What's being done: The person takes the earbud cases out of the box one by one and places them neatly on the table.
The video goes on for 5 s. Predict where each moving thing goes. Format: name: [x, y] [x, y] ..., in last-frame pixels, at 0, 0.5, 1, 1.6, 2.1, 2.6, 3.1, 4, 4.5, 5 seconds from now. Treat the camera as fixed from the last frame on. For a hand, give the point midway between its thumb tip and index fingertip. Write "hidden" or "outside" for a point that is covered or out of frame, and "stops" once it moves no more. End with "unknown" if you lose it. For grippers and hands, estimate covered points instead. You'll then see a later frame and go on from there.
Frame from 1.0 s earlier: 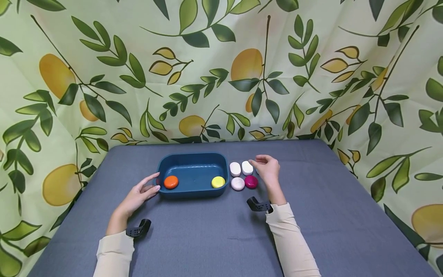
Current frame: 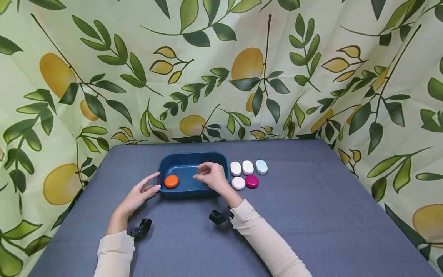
orange round earbud case: [172, 182] [172, 182] [171, 182] [171, 182] [172, 180] [175, 176] [187, 177] [234, 175] [251, 177] [265, 177]
right hand: [196, 174] [175, 177] [172, 178] [170, 182] [171, 181] [174, 177] [188, 178] [236, 177] [254, 178] [268, 179]

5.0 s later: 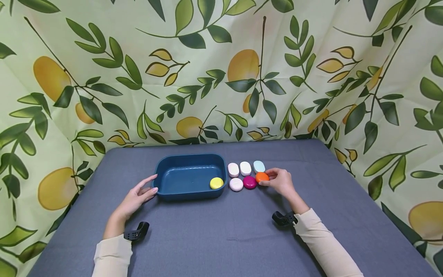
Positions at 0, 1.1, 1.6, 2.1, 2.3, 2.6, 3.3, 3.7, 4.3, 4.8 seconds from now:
yellow round earbud case: [217, 183] [217, 183] [217, 183] [217, 183] [217, 183] [215, 184] [211, 186] [205, 186] [196, 187] [196, 187]
right hand: [265, 179] [267, 180] [249, 176] [217, 173] [209, 178] [206, 184] [204, 177] [208, 185] [200, 186] [198, 188]

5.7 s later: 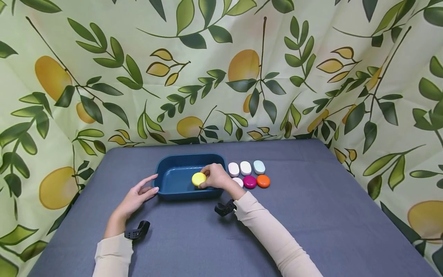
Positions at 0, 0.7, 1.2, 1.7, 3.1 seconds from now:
yellow round earbud case: [199, 179] [225, 168] [251, 162] [266, 162] [272, 168]
right hand: [200, 182] [228, 171] [255, 164] [269, 164] [276, 169]

